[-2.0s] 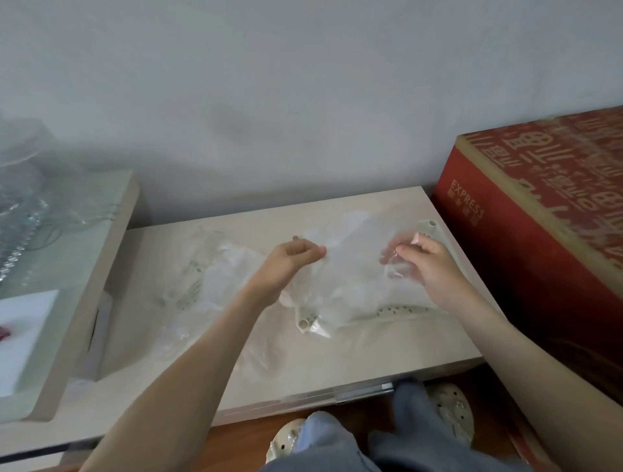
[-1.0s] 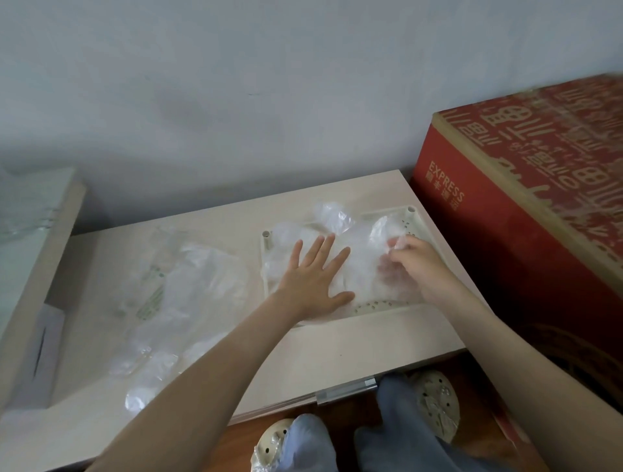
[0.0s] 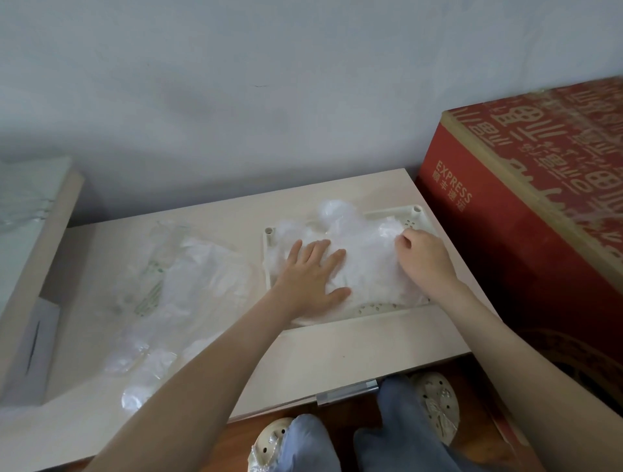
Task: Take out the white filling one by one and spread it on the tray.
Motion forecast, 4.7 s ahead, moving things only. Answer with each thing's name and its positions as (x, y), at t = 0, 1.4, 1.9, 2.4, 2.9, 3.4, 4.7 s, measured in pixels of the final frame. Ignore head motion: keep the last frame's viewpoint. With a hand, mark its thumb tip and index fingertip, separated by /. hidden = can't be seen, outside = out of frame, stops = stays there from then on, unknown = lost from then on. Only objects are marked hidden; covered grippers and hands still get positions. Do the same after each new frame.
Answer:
translucent plastic glove: (354, 261) (330, 265) (330, 265) hidden hidden hidden hidden
translucent plastic glove: hidden hidden (197, 323) (291, 299) (307, 284) (345, 268) (345, 234)
left hand: (349, 287)/(342, 248) (237, 302)/(212, 284) (188, 307)/(194, 309) (292, 314)/(294, 311) (269, 233)/(276, 242) (298, 240)/(321, 270) (309, 219)/(334, 236)
right hand: (406, 238)/(410, 256) (334, 281)/(329, 250) (310, 297)/(307, 279) (290, 237)/(283, 258) (341, 257)/(325, 252) (387, 234)/(377, 218) (382, 197)/(374, 195)

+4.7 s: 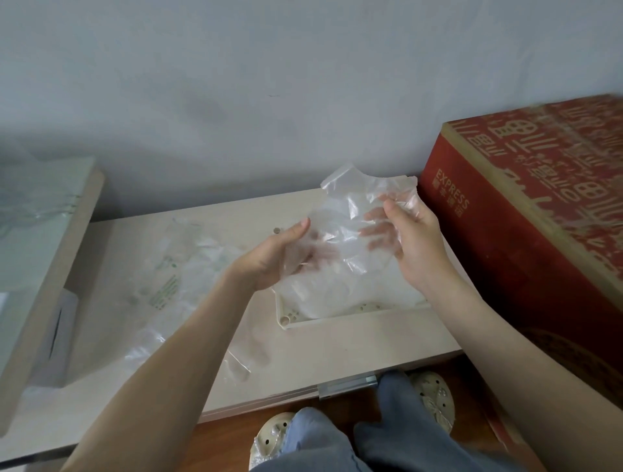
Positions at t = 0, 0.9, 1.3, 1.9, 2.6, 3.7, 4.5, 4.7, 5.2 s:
translucent plastic glove: (350, 234) (350, 258) (354, 247) (350, 264) (355, 263) (350, 261) (352, 264) (353, 262) (350, 254)
left hand: (318, 219)/(339, 236) (312, 247)/(311, 258) (318, 250)/(339, 259) (310, 218)/(296, 207) (341, 261)/(324, 224) (339, 241)/(345, 242) (352, 244)/(343, 249) (350, 245)/(335, 245) (332, 218)/(320, 190)
right hand: (385, 201)/(378, 198) (391, 237)/(390, 239) (385, 213)/(385, 211) (391, 244)/(384, 239) (398, 247)/(387, 245) (397, 253)/(390, 245) (364, 225)/(350, 214) (369, 220)/(353, 200) (361, 208)/(344, 189)

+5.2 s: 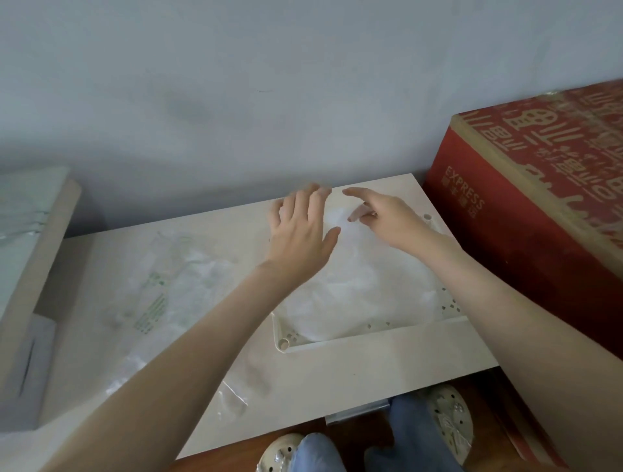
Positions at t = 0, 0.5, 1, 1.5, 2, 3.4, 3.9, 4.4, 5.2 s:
translucent plastic glove: (354, 265) (354, 271) (357, 255) (349, 249) (348, 250) (354, 246) (355, 273) (355, 273) (363, 271)
left hand: (334, 226)/(319, 196) (338, 233)/(333, 239) (343, 235)/(330, 236) (322, 222)/(310, 231) (321, 235)/(312, 242) (328, 252)/(317, 264) (324, 280)/(313, 296) (334, 286)/(322, 303) (364, 303)/(358, 258)
right hand: (366, 214)/(345, 192) (376, 216)/(368, 219) (368, 223)/(366, 204) (367, 251)/(356, 231) (385, 242)/(378, 241) (401, 254)/(391, 248) (400, 268)/(392, 268) (402, 253)/(397, 259) (411, 258)/(396, 259)

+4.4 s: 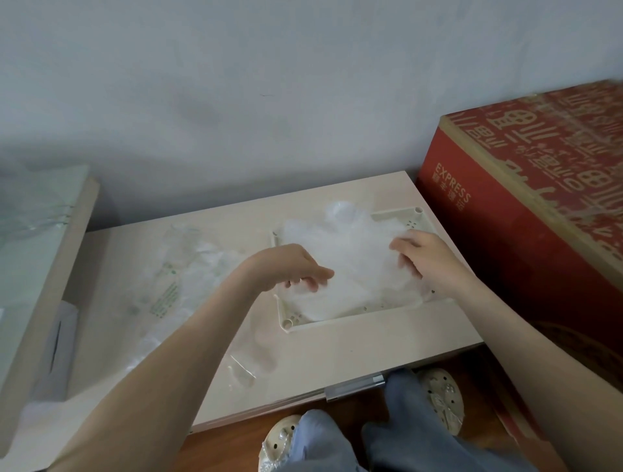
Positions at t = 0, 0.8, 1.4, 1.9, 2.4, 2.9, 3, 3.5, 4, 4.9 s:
translucent plastic glove: hidden hidden hidden hidden hidden (212, 305) (209, 306) (194, 319) (246, 288) (280, 303)
left hand: (333, 270)/(322, 286) (361, 286)/(355, 247) (356, 285)/(344, 242) (343, 266)/(323, 233) (318, 258)/(303, 225) (216, 328)/(205, 323) (205, 319)/(199, 326) (165, 299)/(168, 320) (250, 294)/(265, 279) (254, 278)/(255, 282)
right hand: (395, 242)/(390, 248) (403, 247)/(390, 248) (391, 239)/(408, 209) (358, 259)/(350, 231) (351, 255)/(345, 221) (298, 279)/(288, 255) (290, 284)/(283, 261) (275, 286)/(277, 287) (280, 203)/(273, 235) (321, 257)/(305, 247)

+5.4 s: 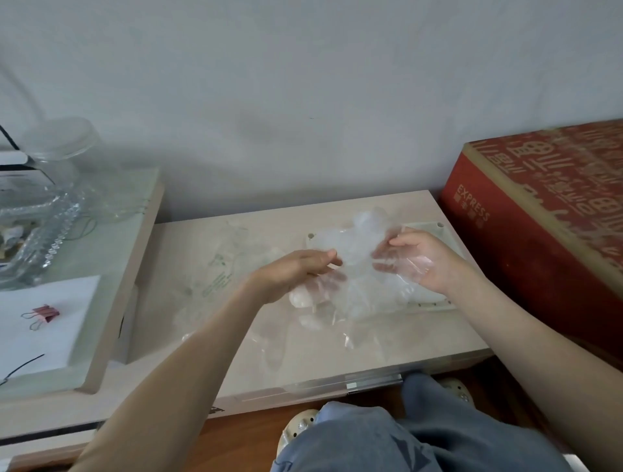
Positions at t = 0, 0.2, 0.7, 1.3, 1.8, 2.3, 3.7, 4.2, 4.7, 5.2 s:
translucent plastic glove: (355, 284) (367, 281) (376, 264) (381, 268) (384, 228) (385, 238) (385, 222) (374, 227) (373, 261) (376, 265)
left hand: (341, 254)/(342, 266) (352, 275)/(352, 277) (364, 230)/(373, 224) (377, 227)/(361, 215) (333, 212)/(360, 221) (347, 247)/(338, 247) (384, 257)/(389, 259) (365, 270)/(373, 269) (331, 272)/(331, 281) (338, 241)/(332, 242)
right hand: (388, 245)/(387, 239) (395, 239)/(399, 235) (419, 245)/(414, 244) (428, 239)/(422, 239) (425, 197)/(424, 194) (431, 227)/(426, 227) (416, 199)/(411, 200) (410, 199)/(405, 198) (419, 244)/(409, 240) (423, 250)/(421, 246)

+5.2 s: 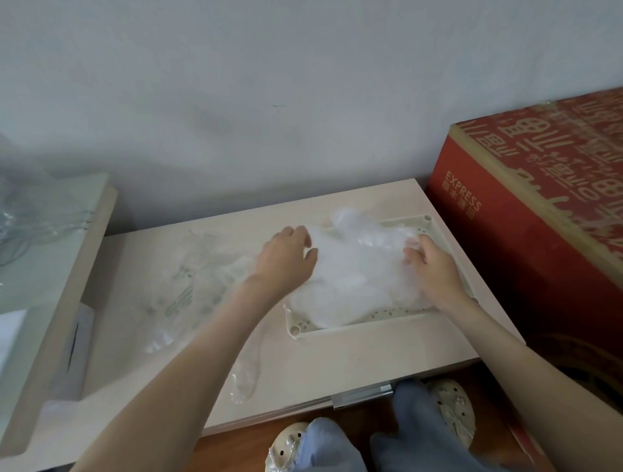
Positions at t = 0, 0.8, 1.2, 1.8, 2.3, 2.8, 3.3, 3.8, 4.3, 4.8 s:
translucent plastic glove: (219, 307) (219, 307) (219, 307) (196, 313) (227, 286) (289, 316) (333, 286) (359, 269) (371, 269) (365, 251)
left hand: (311, 246)/(305, 246) (363, 294)/(351, 252) (318, 268)/(315, 254) (212, 314)/(213, 316) (258, 283)/(256, 295) (268, 259)/(255, 238) (309, 231)/(320, 265) (324, 238)/(338, 239) (365, 248)/(357, 228) (284, 198)/(302, 223)
right hand: (408, 248)/(406, 244) (363, 267)/(366, 242) (368, 264)/(368, 234) (296, 283)/(297, 275) (276, 211)/(268, 246) (320, 268)/(312, 259) (364, 252)/(367, 239) (403, 220)/(392, 230) (398, 245)/(398, 241) (400, 225)/(400, 222)

